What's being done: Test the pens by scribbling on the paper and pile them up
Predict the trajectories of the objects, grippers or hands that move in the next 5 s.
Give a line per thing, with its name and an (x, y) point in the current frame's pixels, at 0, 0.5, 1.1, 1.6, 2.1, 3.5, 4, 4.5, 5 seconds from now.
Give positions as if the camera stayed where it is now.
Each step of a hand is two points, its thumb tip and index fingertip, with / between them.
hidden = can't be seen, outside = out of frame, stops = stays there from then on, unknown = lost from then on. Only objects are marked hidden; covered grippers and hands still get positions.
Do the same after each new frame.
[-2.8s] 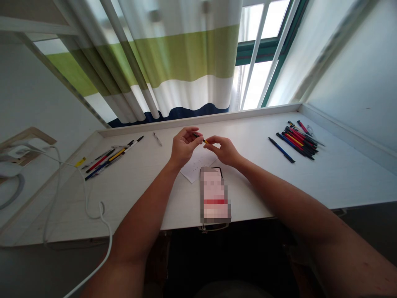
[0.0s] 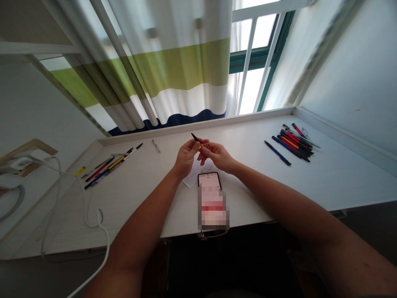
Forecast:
yellow pen with black grip: (202, 147) (197, 148) (208, 138) (220, 136) (222, 143) (214, 152) (221, 162) (274, 156) (296, 142)
small white sheet of paper: (195, 172) (195, 172) (195, 172) (195, 172) (197, 165) (203, 163) stops
blue pen with black grip: (277, 153) (277, 153) (277, 153) (277, 153) (277, 153) (277, 153) (277, 153) (277, 153) (289, 142)
left hand: (201, 142)/(203, 141) (197, 139)/(200, 143) (195, 139)/(199, 142) (195, 150)/(196, 150) (197, 157)/(195, 156) (200, 147)/(200, 150) (211, 156)/(219, 148) (256, 153)/(256, 156) (270, 143)/(278, 140)
right hand: (200, 148)/(199, 152) (199, 148)/(204, 150) (211, 135)/(208, 136) (221, 127)/(217, 127) (208, 138)/(213, 150) (212, 151)/(210, 136) (216, 160)/(215, 154) (266, 159)/(264, 162) (287, 149)/(286, 149)

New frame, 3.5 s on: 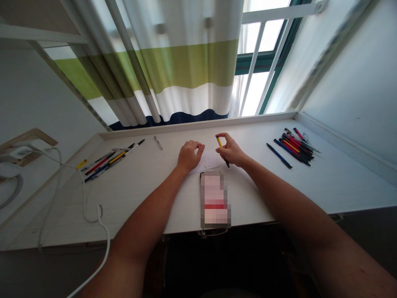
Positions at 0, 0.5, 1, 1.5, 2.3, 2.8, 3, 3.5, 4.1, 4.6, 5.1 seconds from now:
yellow pen with black grip: (222, 151) (225, 161) (269, 158) (289, 148) hidden hidden hidden (287, 153) stops
white pen: hidden hidden hidden hidden hidden hidden hidden hidden (200, 139) (206, 145) (210, 143)
white pen tip section: hidden hidden hidden hidden hidden hidden hidden hidden (197, 125) (201, 137) (201, 136)
blue pen with black grip: (279, 156) (279, 156) (279, 156) (291, 146) hidden hidden hidden hidden (288, 151) stops
left hand: (203, 146)/(203, 148) (214, 155)/(222, 148) (258, 154)/(258, 158) (273, 145)/(280, 143) (104, 179)/(104, 174) (106, 174)/(105, 171) (107, 174)/(104, 170) (112, 172)/(116, 170) (186, 133)/(188, 132) (207, 139)/(205, 139) (207, 136)/(206, 139)
right hand: (216, 151)/(214, 135) (218, 160)/(217, 154) (268, 161)/(265, 164) (288, 153)/(288, 152) (113, 172)/(110, 172) (111, 173)/(110, 171) (120, 175)/(117, 172) (128, 176)/(123, 171) (195, 135)/(198, 131) (209, 146)/(209, 154) (208, 146)/(213, 149)

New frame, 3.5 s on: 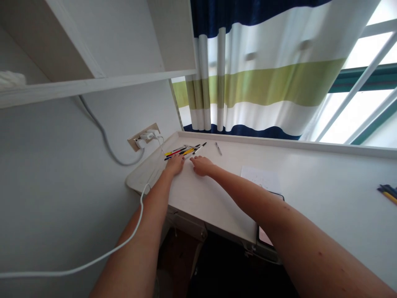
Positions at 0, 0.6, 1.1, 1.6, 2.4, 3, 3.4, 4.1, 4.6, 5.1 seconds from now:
white pen: hidden (266, 155) (271, 163) (277, 162) (278, 165) (288, 166) (293, 167) (287, 170) (289, 173) (288, 175)
thin black pen refill: hidden hidden hidden hidden hidden (301, 168) (287, 181) stops
white pen tip section: hidden (270, 142) (269, 154) (272, 153) (271, 156) (254, 152) (256, 155) hidden hidden hidden
left hand: (184, 161)/(185, 160) (256, 147)/(256, 145) (277, 158)/(273, 156) (280, 155)/(275, 157) (282, 157)/(275, 159) (260, 150)/(257, 151) (262, 151)/(259, 155) (246, 157)/(244, 155) (247, 157)/(245, 158) (220, 143)/(233, 146)
right hand: (195, 168)/(191, 163) (264, 150)/(269, 148) (277, 165)/(274, 173) (279, 165)/(281, 169) (278, 166)/(283, 173) (287, 169)/(277, 167) (292, 167)/(281, 164) (286, 170)/(277, 168) (286, 165)/(282, 161) (353, 158)/(321, 158)

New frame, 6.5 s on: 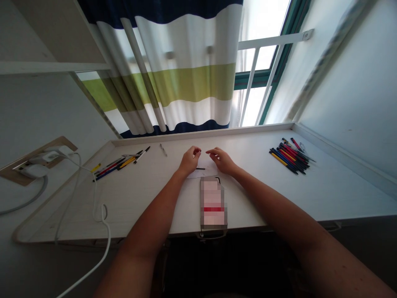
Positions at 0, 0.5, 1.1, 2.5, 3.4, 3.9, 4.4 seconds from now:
white pen: (215, 156) (215, 154) (218, 154) (225, 157) (212, 155) stops
left hand: (200, 152)/(202, 151) (205, 149)/(203, 149) (209, 154)/(209, 153) (210, 158)/(209, 155) (202, 143)/(203, 143) (191, 158)/(192, 156) (191, 153)/(199, 151)
right hand: (210, 155)/(204, 154) (208, 152)/(208, 152) (209, 152)/(209, 152) (221, 158)/(219, 157) (208, 156)/(207, 156) (213, 157)/(212, 157) (212, 157)/(211, 157)

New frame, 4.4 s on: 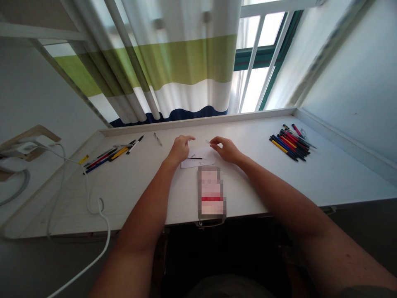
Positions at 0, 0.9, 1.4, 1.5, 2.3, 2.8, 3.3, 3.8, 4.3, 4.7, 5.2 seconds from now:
white pen: (213, 144) (210, 148) (208, 151) (208, 152) (220, 144) (222, 143) (220, 143) stops
thin black pen refill: (195, 158) (195, 158) (195, 158) (195, 158) (206, 140) (208, 140) (206, 141) (205, 143) (202, 141) stops
white pen tip section: hidden hidden hidden hidden (195, 147) (190, 142) (190, 140) (192, 142) (186, 138) stops
left hand: (187, 142)/(195, 140) (188, 151)/(193, 152) (187, 151)/(191, 152) (189, 149)/(192, 150) (196, 148)/(198, 145) (193, 141)/(197, 143) (194, 139)/(196, 140) (198, 142)/(200, 142) (182, 131)/(184, 126) (184, 132)/(186, 128) (180, 131)/(178, 128)
right hand: (210, 146)/(208, 146) (207, 151)/(206, 150) (205, 153)/(204, 152) (203, 155)/(203, 154) (214, 144)/(219, 144) (215, 143)/(220, 143) (213, 144)/(220, 144) (212, 145)/(218, 144) stops

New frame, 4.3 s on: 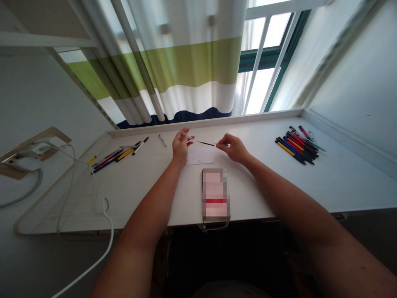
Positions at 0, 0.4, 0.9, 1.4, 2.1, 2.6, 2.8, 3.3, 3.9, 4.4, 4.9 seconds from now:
white pen tip section: (190, 140) (192, 139) (189, 139) (192, 136) (193, 137) (194, 139) (196, 140) hidden hidden hidden (208, 149)
left hand: (187, 133)/(188, 128) (188, 133)/(190, 129) (184, 132)/(182, 130) (192, 139)/(195, 136) (193, 140)/(197, 138) (193, 140)/(197, 139) (196, 141)/(200, 140) (209, 151)/(214, 149) (199, 144)/(203, 144) (208, 148)/(211, 146) (210, 150)/(213, 149)
right hand: (214, 146)/(222, 145) (214, 145)/(222, 145) (214, 144)/(222, 144) (215, 143)/(223, 143) (216, 143)/(224, 144) (216, 144)/(223, 144) (215, 144)/(223, 144) (213, 146)/(221, 146) (218, 143)/(223, 144) (215, 146)/(216, 148) (215, 147)/(213, 153)

